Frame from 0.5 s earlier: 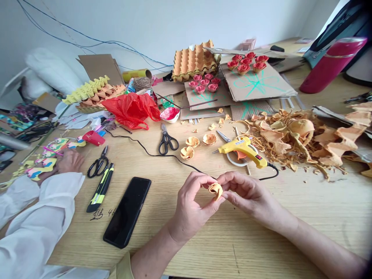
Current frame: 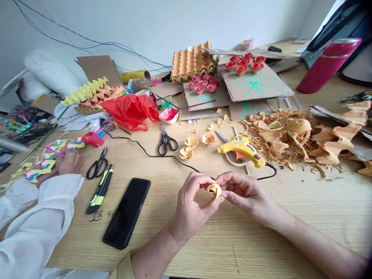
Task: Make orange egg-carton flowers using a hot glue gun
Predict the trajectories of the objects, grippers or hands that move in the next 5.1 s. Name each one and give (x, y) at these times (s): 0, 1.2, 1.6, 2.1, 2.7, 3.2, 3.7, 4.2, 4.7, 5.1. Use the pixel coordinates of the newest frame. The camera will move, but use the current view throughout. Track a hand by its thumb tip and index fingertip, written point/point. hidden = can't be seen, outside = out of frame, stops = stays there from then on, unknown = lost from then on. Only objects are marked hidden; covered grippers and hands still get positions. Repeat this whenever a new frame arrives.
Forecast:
right hand: (221, 194)/(216, 188) (222, 195)/(217, 190) (222, 194)/(218, 187) (222, 194)/(219, 181) (221, 196)/(219, 180) (222, 196)/(220, 180) (222, 196)/(220, 186) (222, 196)/(218, 190) (222, 195)/(219, 191) (222, 196)/(219, 193)

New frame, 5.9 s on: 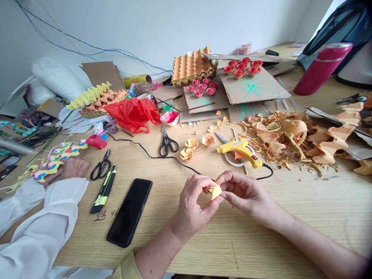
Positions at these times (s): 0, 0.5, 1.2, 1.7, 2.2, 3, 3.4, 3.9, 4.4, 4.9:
orange egg-carton flower bud: (214, 191) (215, 190) (215, 189) (214, 190) (215, 190) (214, 189) (215, 189) (214, 189) (215, 191) (222, 189)
left hand: (221, 194)/(217, 189) (221, 194)/(218, 188) (221, 194)/(219, 185) (220, 194)/(218, 187) (220, 193)/(218, 188) (219, 192)/(216, 187) (220, 192)/(217, 186) (219, 192)/(218, 187) (221, 197)/(219, 186) (218, 199)/(223, 178)
right hand: (220, 194)/(218, 189) (221, 193)/(218, 188) (221, 193)/(222, 183) (221, 193)/(219, 185) (222, 193)/(219, 188) (221, 191)/(218, 186) (221, 190)/(219, 186) (221, 190)/(218, 187) (222, 190)/(218, 186) (226, 183)/(221, 188)

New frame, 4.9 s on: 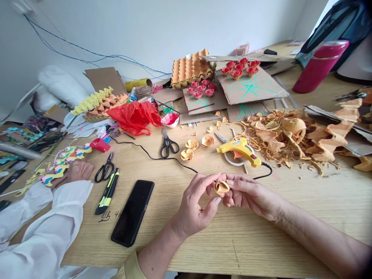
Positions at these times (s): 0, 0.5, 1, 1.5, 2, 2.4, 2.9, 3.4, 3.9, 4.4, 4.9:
orange egg-carton flower bud: (221, 188) (216, 190) (214, 184) (209, 181) (199, 173) (199, 173) (199, 174) (199, 174) (200, 174) (198, 173) (204, 177)
yellow hot glue gun: (237, 146) (237, 146) (237, 146) (238, 142) (236, 144) (230, 151) (230, 152) (230, 153) (232, 155) (230, 164) (236, 143)
left hand: (217, 197)/(222, 177) (219, 195)/(218, 185) (217, 190)/(215, 178) (213, 187)/(211, 176) (203, 178)/(198, 168) (202, 178)/(197, 169) (203, 178)/(197, 170) (202, 178)/(198, 170) (202, 177)/(197, 170) (201, 178)/(198, 171) (206, 182)/(202, 174)
right hand: (225, 182)/(220, 187) (225, 177)/(223, 181) (231, 157)/(245, 145) (237, 154)/(247, 147) (238, 162)/(245, 146) (235, 169)/(240, 151) (236, 168)/(240, 151) (238, 167)/(241, 151) (239, 169)/(243, 154) (244, 170)/(240, 164) (240, 156)/(247, 146)

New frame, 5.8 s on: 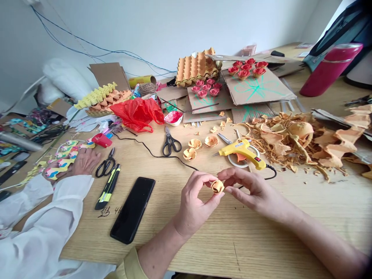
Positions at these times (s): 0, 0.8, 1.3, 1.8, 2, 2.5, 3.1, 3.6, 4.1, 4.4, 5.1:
left hand: (219, 190)/(218, 184) (222, 190)/(218, 184) (223, 191)/(220, 186) (223, 194)/(220, 187) (224, 195)/(222, 190) (224, 194)/(222, 188) (223, 192)/(220, 188) (225, 194)/(221, 192) (223, 192)/(222, 188) (224, 193)/(221, 189) (223, 192)/(223, 186)

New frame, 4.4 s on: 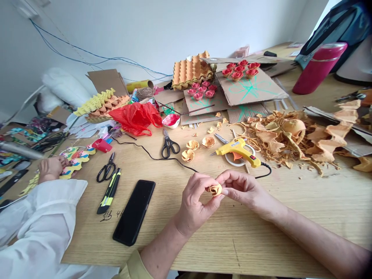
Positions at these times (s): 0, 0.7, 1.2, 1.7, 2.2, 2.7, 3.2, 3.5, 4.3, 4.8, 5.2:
left hand: (221, 191)/(219, 187) (221, 190)/(220, 184) (220, 190)/(219, 184) (220, 191)/(219, 185) (219, 191)/(218, 184) (217, 190)/(214, 181) (201, 176)/(197, 178) (201, 176)/(198, 179) (195, 169)/(195, 170) (224, 197)/(216, 183) (221, 192)/(218, 187)

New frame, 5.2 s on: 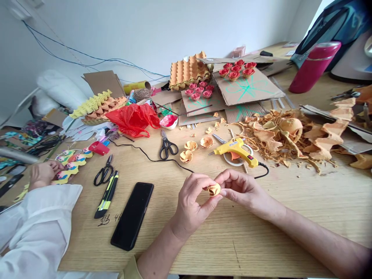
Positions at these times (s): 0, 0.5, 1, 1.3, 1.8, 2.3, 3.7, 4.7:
left hand: (219, 193)/(217, 188) (220, 193)/(217, 186) (219, 192)/(217, 188) (219, 192)/(216, 186) (219, 193)/(218, 187) (219, 193)/(218, 189) (201, 184)/(202, 188) (197, 183)/(202, 189)

